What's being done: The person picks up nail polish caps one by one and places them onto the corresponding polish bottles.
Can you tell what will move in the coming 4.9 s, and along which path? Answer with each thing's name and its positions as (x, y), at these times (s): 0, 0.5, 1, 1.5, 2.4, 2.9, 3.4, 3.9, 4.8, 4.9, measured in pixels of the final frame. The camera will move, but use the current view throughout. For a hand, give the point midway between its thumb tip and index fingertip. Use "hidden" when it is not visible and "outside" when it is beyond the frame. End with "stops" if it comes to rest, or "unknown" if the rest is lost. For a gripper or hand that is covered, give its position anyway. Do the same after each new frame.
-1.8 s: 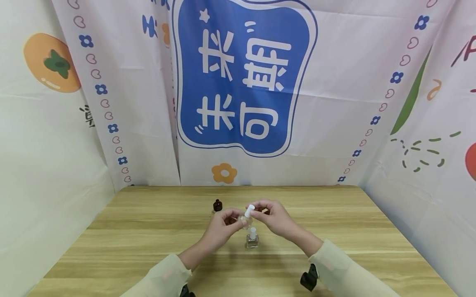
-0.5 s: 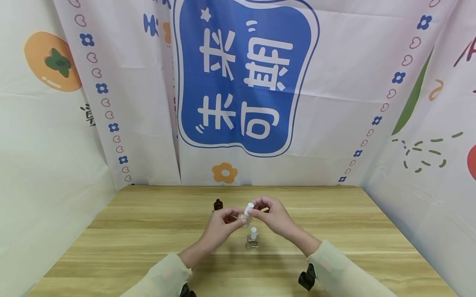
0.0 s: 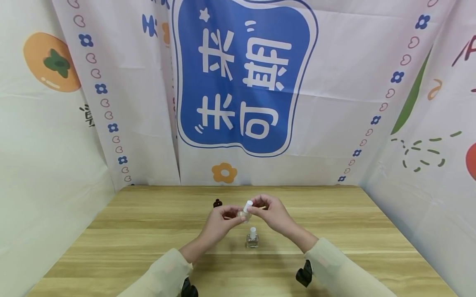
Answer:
pale translucent nail polish bottle: (243, 215) (243, 216) (243, 218) (241, 222) (242, 226) stops
white cap with pale brush: (248, 205) (246, 206) (245, 209) (243, 213) (242, 217) stops
left hand: (238, 214) (237, 214) (237, 216) (235, 219) (235, 224) (235, 225) (234, 226) (234, 225) (219, 214) (217, 212)
right hand: (242, 206) (239, 207) (238, 208) (237, 212) (237, 217) (236, 217) (235, 217) (235, 217) (253, 209) (256, 209)

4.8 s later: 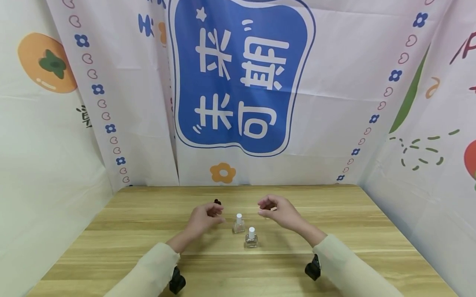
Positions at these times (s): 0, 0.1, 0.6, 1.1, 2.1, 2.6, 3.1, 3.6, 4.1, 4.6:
left hand: (218, 214) (215, 213) (206, 209) (209, 206) (212, 206) (212, 206) (212, 205) (210, 201) (213, 204) (219, 205)
right hand: (252, 209) (254, 209) (266, 210) (266, 211) (261, 213) (261, 213) (261, 212) (261, 207) stops

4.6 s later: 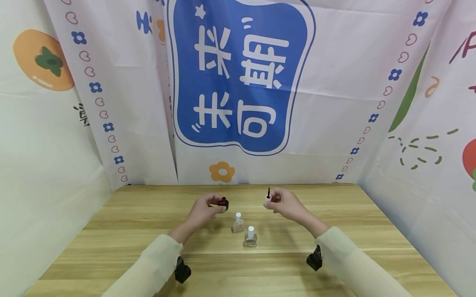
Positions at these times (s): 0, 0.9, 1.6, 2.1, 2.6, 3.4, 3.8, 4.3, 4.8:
dark red nail polish bottle: (223, 204) (232, 210) (236, 213) (237, 214) (239, 215) stops
white cap with dark red brush: (267, 200) (261, 203) (260, 207) (261, 208) (259, 207) (253, 203) (250, 204) stops
left hand: (218, 205) (227, 211) (231, 214) (233, 215) (234, 216) (236, 217) stops
right hand: (260, 203) (252, 206) (250, 210) (250, 211) (249, 210) (243, 207) (240, 207) stops

